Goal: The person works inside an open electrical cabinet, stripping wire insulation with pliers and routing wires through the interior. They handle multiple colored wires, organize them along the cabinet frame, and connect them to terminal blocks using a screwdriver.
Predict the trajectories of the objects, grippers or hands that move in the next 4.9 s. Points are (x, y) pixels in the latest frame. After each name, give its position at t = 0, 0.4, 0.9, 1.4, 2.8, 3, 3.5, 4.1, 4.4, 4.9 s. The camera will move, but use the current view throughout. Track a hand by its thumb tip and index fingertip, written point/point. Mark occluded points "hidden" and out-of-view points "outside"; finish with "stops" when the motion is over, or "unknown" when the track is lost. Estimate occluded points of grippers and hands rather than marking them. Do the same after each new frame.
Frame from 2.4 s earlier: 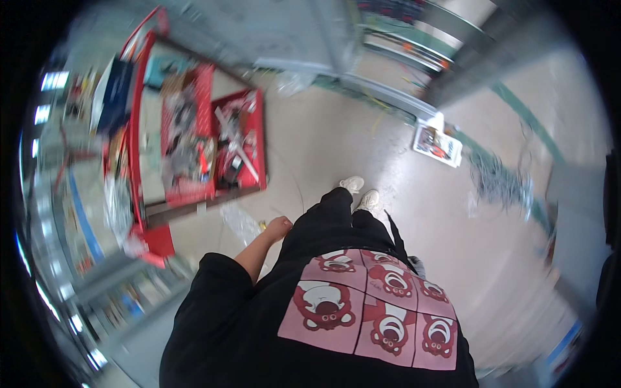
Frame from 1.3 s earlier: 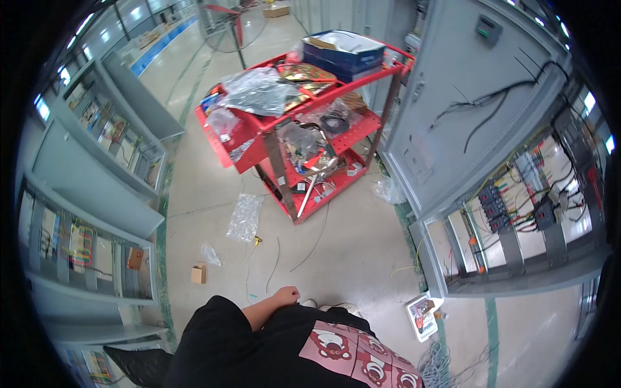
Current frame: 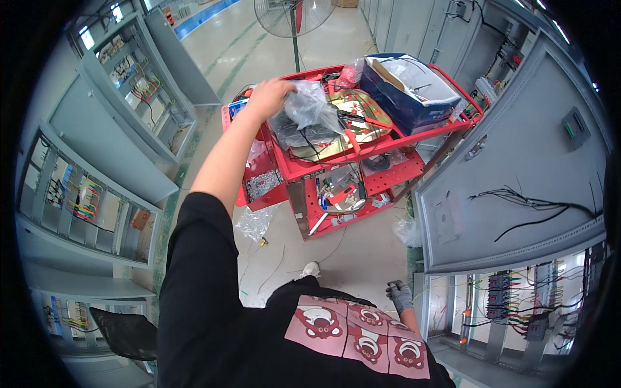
length of black spiral wrap: hidden hidden hidden hidden (527, 280) (539, 284) (548, 283) (577, 254) (557, 261) (531, 256)
left hand: (282, 99)/(292, 93) (267, 98)/(284, 92) (260, 122)/(270, 102) (373, 208)/(382, 202) (447, 235)/(443, 235) (461, 254)/(455, 255) (521, 286)/(532, 276) (575, 257)/(583, 246) (574, 259)/(577, 251) (587, 241)/(591, 232)
right hand: (390, 284)/(387, 285) (378, 268)/(375, 270) (383, 189)/(383, 190) (377, 157)/(380, 153) (574, 323)/(575, 319) unknown

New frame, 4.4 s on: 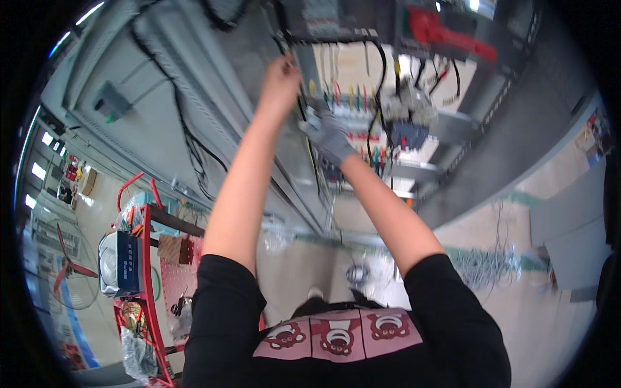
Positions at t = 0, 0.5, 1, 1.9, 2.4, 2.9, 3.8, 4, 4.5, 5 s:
length of black spiral wrap: (301, 105) (294, 141) (264, 136) (388, 236) (362, 225) (324, 260) (228, 336) (229, 338) (216, 340) (222, 335)
left hand: (302, 69)/(297, 57) (271, 45)/(263, 34) unknown
right hand: (303, 122)/(312, 102) (320, 218)/(320, 217) (325, 214)/(325, 215) (386, 219)/(386, 219) (394, 223)/(393, 223) (332, 270)/(328, 267) (143, 228)/(138, 223) (148, 222)/(136, 218) (144, 229)/(142, 225) (134, 213)/(135, 215)

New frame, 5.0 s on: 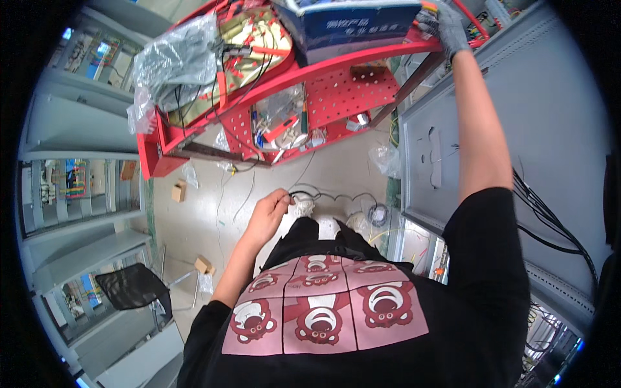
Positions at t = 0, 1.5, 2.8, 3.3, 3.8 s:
length of black spiral wrap: (299, 193) (375, 187) (367, 208) (360, 212) (354, 217)
yellow-handled cutting pliers: (428, 8) (371, 213) (369, 218) (376, 218) (384, 218)
left hand: (287, 199)/(291, 204) (359, 195)/(364, 202) (362, 221)/(349, 219) (358, 212)/(354, 210) (341, 177)/(336, 177)
right hand: (432, 14)/(425, 14) (365, 230)/(366, 223) (368, 231)/(362, 229) (371, 230)/(370, 217) (385, 234)/(388, 241)

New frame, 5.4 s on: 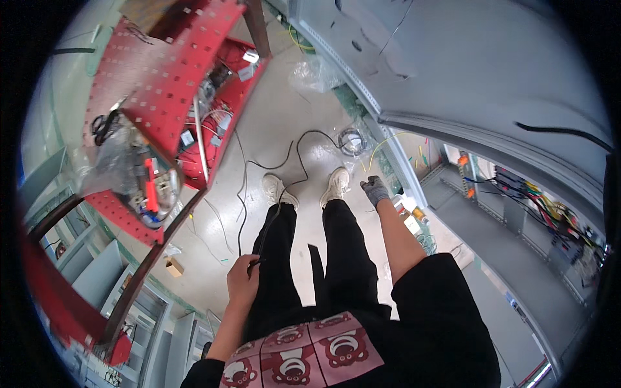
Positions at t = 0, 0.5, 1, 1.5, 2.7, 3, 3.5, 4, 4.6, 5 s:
coil of black spiral wrap: (351, 142) (364, 141) (325, 161) hidden hidden hidden hidden hidden hidden hidden
length of black spiral wrap: (243, 228) (250, 217) (249, 210) (209, 187) (549, 319) (565, 300) (581, 288) (255, 380) (102, 311) hidden
left hand: (256, 266)/(256, 259) (272, 253)/(272, 246) (269, 245)/(269, 237) (203, 231)/(177, 220) unknown
right hand: (358, 183)/(367, 179) (364, 150)/(375, 140) (336, 161)/(337, 161) (227, 136)/(229, 121) (565, 312)/(567, 301) (579, 294)/(580, 282) (578, 315)/(588, 301) unknown

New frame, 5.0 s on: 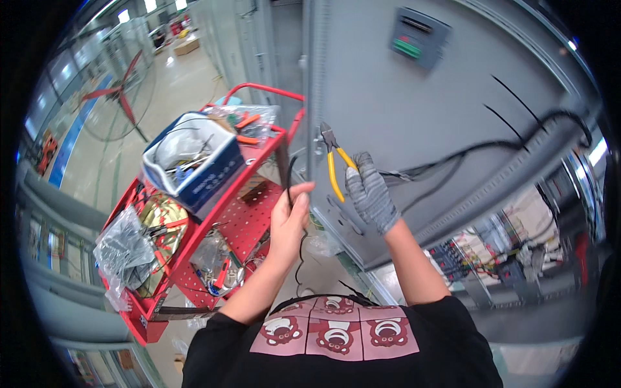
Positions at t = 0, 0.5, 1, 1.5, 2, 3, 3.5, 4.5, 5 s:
length of black spiral wrap: (289, 184) (488, 264) (516, 293) (524, 245) (529, 247) (531, 208) (531, 203) (475, 284) (509, 247)
yellow-handled cutting pliers: (335, 155) (493, 272) (518, 296) (534, 257) (535, 255) (539, 222) (542, 215) (533, 264) (518, 252)
left hand: (307, 199)/(315, 192) (484, 266)/(490, 264) (513, 297)/(521, 300) (529, 256)/(530, 250) (533, 254)/(536, 255) (529, 213)/(534, 214) (527, 212)/(533, 215) (478, 278)/(474, 280) (513, 254)/(513, 249)
right hand: (351, 170)/(352, 161) (495, 280)/(490, 262) (511, 311)/(502, 291) (524, 275)/(520, 266) (539, 265)/(527, 264) (539, 229)/(530, 214) (544, 216)/(538, 208) (528, 269)/(520, 266) (508, 270)/(514, 252)

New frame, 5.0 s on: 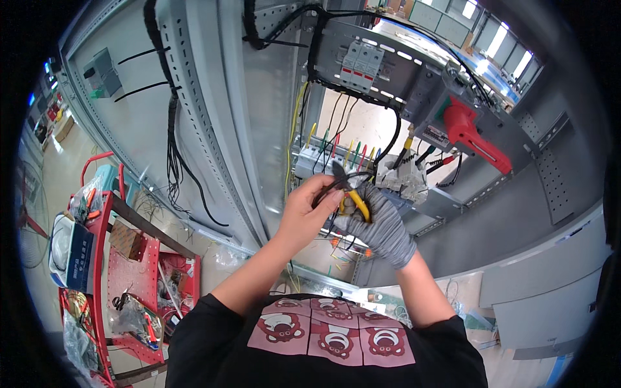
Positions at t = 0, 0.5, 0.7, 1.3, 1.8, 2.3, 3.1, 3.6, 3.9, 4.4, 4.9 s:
length of black spiral wrap: (328, 189) (289, 114) (303, 100) (302, 94) (300, 93) (293, 93) (302, 107) (357, 169) (360, 124) (297, 152) (310, 167)
yellow-handled cutting pliers: (347, 189) (344, 121) (338, 107) (336, 101) (334, 99) (327, 102) (346, 121) (377, 217) (378, 154) outside (374, 7)
left hand: (341, 195)/(339, 188) (311, 117)/(306, 111) (311, 103)/(313, 104) (311, 99)/(312, 107) (307, 100)/(309, 107) (301, 100)/(303, 105) (309, 128)/(311, 132) (369, 206)/(381, 183) (381, 151)/(378, 128) (318, 153)/(328, 156) (324, 173)/(334, 178)
right hand: (337, 221)/(347, 190) (336, 132)/(344, 140) (333, 115)/(347, 126) (330, 108)/(346, 118) (323, 105)/(339, 113) (319, 109)/(330, 124) (336, 139)/(340, 137) (378, 224)/(358, 224) (369, 171)/(378, 139) (403, 7)/(406, 1) (377, 16)/(398, 18)

